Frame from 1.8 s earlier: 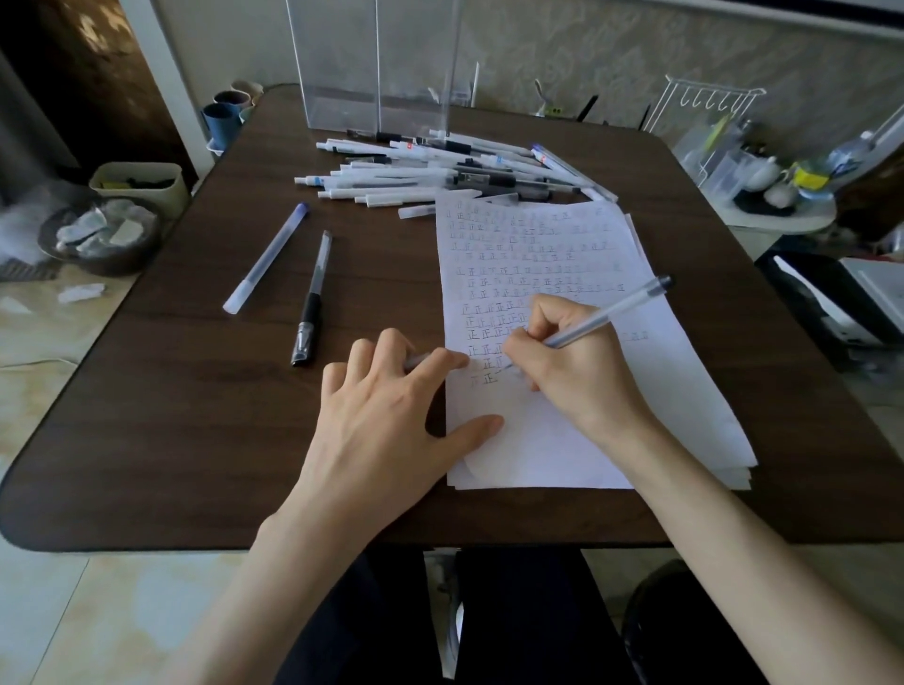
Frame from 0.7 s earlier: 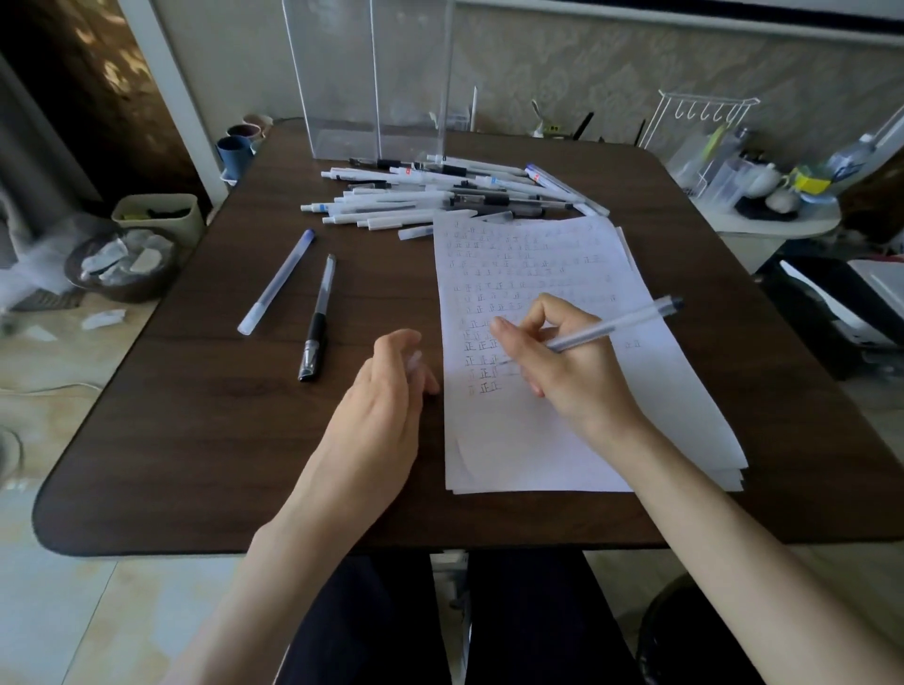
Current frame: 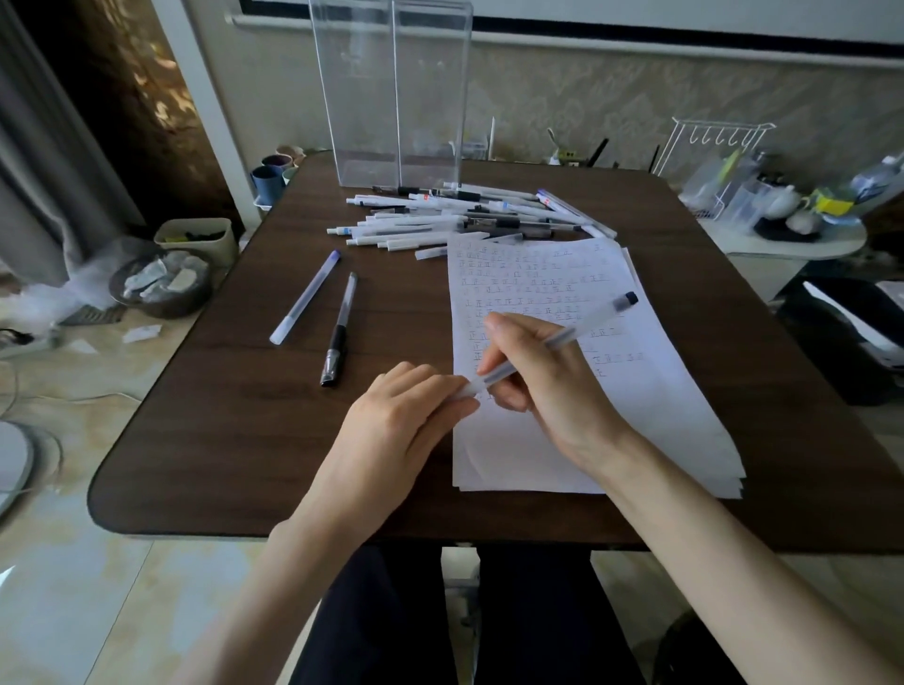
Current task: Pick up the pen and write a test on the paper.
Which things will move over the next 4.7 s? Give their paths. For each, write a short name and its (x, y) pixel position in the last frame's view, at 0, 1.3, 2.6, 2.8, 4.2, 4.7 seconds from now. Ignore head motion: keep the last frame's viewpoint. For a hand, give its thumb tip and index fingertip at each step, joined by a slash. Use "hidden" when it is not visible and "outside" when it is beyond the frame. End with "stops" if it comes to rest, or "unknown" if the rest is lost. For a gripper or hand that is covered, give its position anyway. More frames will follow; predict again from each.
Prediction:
frosted gel pen with dark end: (544, 346) (360, 301) (414, 302) stops
frosted gel pen with black end: (466, 247) (399, 200) (588, 341) (593, 337) (593, 348) (587, 354)
left hand: (473, 394)/(469, 386) (352, 316)/(324, 301) (530, 357)/(519, 363) (534, 355)/(534, 352) (512, 423)/(484, 379) (463, 384)/(470, 357)
right hand: (485, 316)/(482, 377) (389, 196)/(391, 196) (541, 345)/(542, 346) (543, 339)/(530, 346) (518, 364)/(559, 376) (513, 364)/(551, 381)

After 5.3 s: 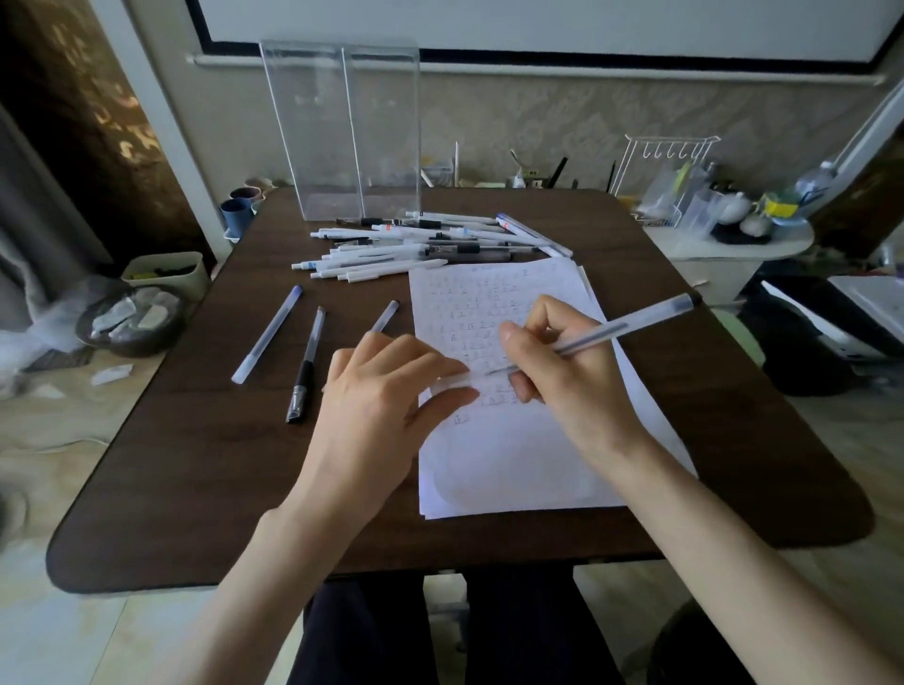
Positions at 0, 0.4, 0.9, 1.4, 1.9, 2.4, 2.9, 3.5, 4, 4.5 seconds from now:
frosted gel pen with black end: (593, 336) (625, 350) outside outside hidden hidden hidden hidden hidden hidden
clear pen with black grip: (477, 249) (477, 249) (477, 249) (477, 249) (477, 249) (477, 249) (464, 253) (449, 318) (488, 319) (517, 316)
left hand: (477, 386)/(461, 369) (534, 396)/(522, 379) (830, 527)/(817, 531) (863, 677)/(835, 598) (818, 488)/(811, 467) (431, 353)/(439, 340) (431, 355)/(438, 347) (423, 323)/(412, 337) (449, 350)/(453, 343) (468, 355)/(448, 327)
right hand: (502, 327)/(527, 361) (529, 332)/(571, 375) outside (893, 664)/outside (817, 401)/(792, 411) (464, 283)/(460, 290) (458, 253)/(462, 243) (452, 320)/(452, 311) (454, 328)/(462, 328) (478, 317)/(449, 326)

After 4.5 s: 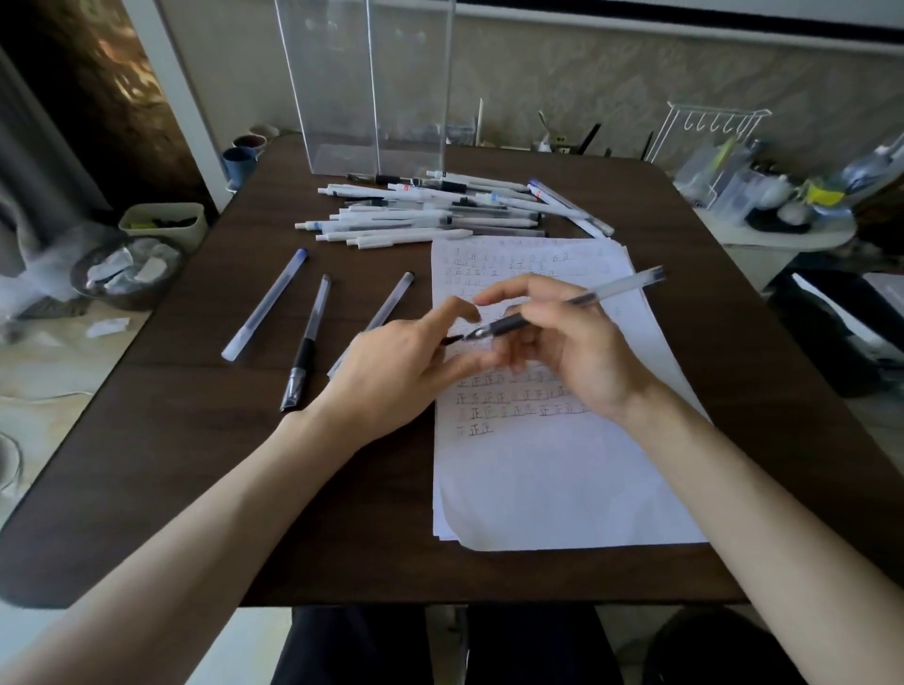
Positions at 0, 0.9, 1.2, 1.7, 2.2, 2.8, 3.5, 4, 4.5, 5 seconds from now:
clear pen with black grip: (562, 305) (594, 380) (598, 379) (598, 377) (597, 400) (544, 385) (342, 294) (321, 311) stops
white click pen with red label: (414, 237) (414, 237) (414, 237) (414, 237) (414, 237) (414, 237) (414, 237) (385, 231) (580, 312) (594, 393)
left hand: (500, 348)/(475, 311) (479, 458)/(436, 381) (482, 456)/(438, 381) (420, 414)/(413, 368) (455, 429)/(441, 398) (459, 423)/(451, 403) (329, 309)/(326, 315) (314, 326)/(294, 317) (482, 443)/(476, 373) (503, 497)/(492, 388)
right hand: (514, 303)/(478, 310) (510, 390)/(549, 410) (511, 390)/(551, 409) (513, 393)/(554, 411) (542, 345)/(500, 400) (473, 357)/(490, 403) (396, 222)/(399, 255) (391, 218)/(395, 217) (498, 321)/(549, 328) (539, 371)/(571, 344)

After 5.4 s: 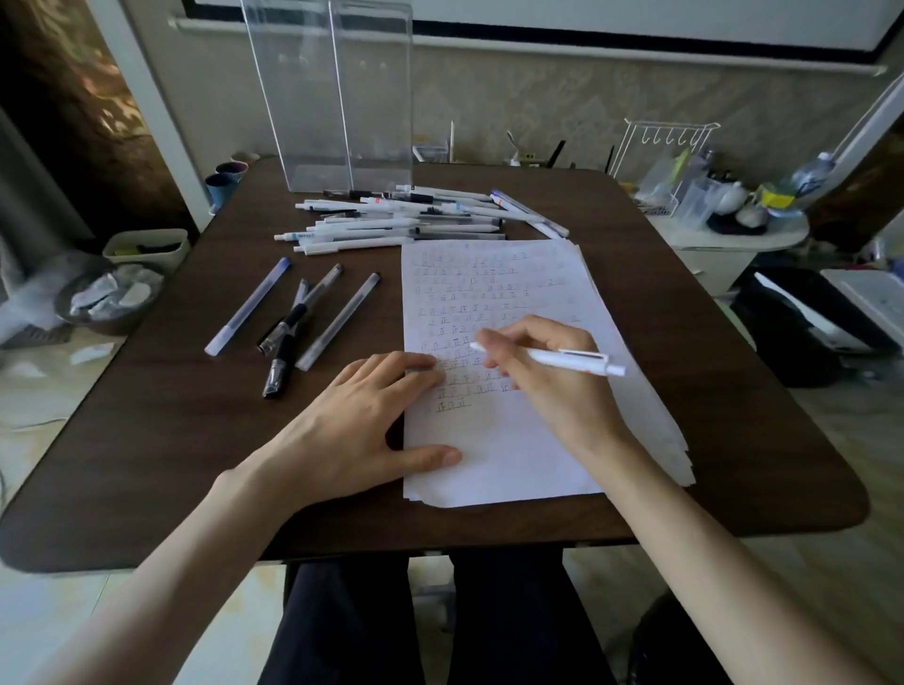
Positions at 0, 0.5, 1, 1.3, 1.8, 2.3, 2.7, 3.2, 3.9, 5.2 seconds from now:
white click pen with red label: (554, 359) (553, 351) (555, 348) (550, 351) (565, 358) (446, 380) (363, 332) (335, 306) (339, 321) (339, 321)
frosted gel pen with black end: (458, 236) (458, 236) (458, 236) (458, 236) (458, 236) (458, 236) (458, 236) (451, 237) (519, 234) (510, 364)
left hand: (461, 454)/(453, 369) (458, 450)/(451, 378) (455, 450)/(451, 378) (456, 451)/(452, 378) (454, 449)/(447, 370) (453, 463)/(456, 401) (388, 364)/(386, 350) (355, 351)/(351, 336) (363, 352)/(364, 342) (443, 384)/(446, 375)
right hand: (478, 328)/(485, 356) (487, 363)/(519, 376) (489, 364)/(521, 376) (487, 368)/(519, 378) (474, 341)/(498, 353) (458, 363)/(454, 324) (426, 345)/(411, 316) (437, 222)/(434, 216) (464, 234)/(475, 234) (457, 374)/(463, 370)

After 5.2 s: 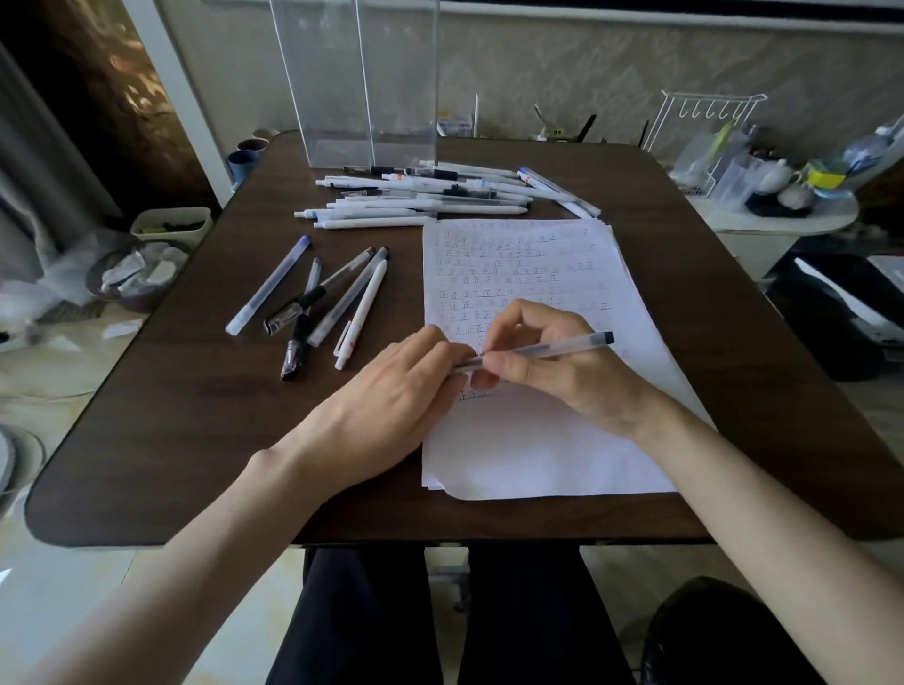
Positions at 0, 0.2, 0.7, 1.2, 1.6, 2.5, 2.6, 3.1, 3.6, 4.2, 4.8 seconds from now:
frosted gel pen with black end: (537, 352) (533, 356) (617, 329) (595, 342) (591, 345) (598, 355) (580, 342) (523, 340) (419, 258) (318, 296) (319, 302)
white click pen: (376, 222) (376, 222) (376, 222) (376, 222) (376, 222) (376, 222) (376, 222) (376, 222) (376, 222) (370, 222) (481, 231)
left hand: (466, 371)/(468, 361) (475, 380)/(459, 383) (492, 425)/(474, 340) (482, 418)/(468, 338) (480, 416)/(467, 340) (422, 335)/(410, 307) (431, 348)/(417, 324) (455, 371)/(433, 371) (408, 309)/(401, 283) (313, 303)/(300, 283) (385, 332)/(391, 309)
right hand: (481, 361)/(488, 356) (482, 370)/(487, 370) (514, 330)/(549, 352) (519, 351)/(558, 369) (518, 354)/(559, 371) (501, 338)/(520, 350) (515, 306)/(498, 332) (475, 305)/(482, 352) (429, 234)/(424, 285) (377, 212)/(376, 208) (483, 246)/(473, 234)

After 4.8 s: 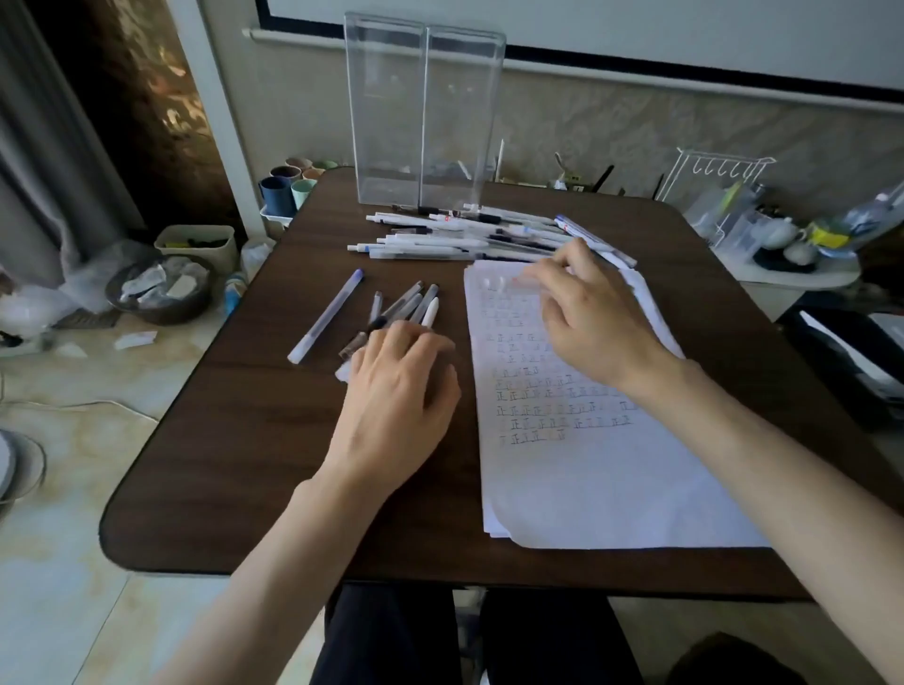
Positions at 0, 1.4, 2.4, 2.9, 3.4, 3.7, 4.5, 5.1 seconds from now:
white click pen: (544, 280) (662, 383) (664, 384) (595, 423) (546, 409) (522, 383) (442, 352) (441, 337)
frosted capped gel pen: (424, 254) (424, 254) (424, 254) (424, 254) (424, 254) (424, 254) (424, 248) (443, 290)
left hand: (449, 370)/(452, 348) (548, 484)/(539, 418) (545, 482)/(540, 417) (550, 495)/(529, 410) (546, 490)/(542, 431) (538, 456)/(520, 401) (489, 388)/(448, 365) (448, 344)/(435, 319)
right hand: (541, 293)/(530, 280) (575, 390)/(611, 418) (576, 397)/(612, 425) (570, 389)/(569, 358) (567, 395)/(551, 345) (536, 375)/(519, 321) (426, 249)/(426, 238) (452, 288)/(456, 285)

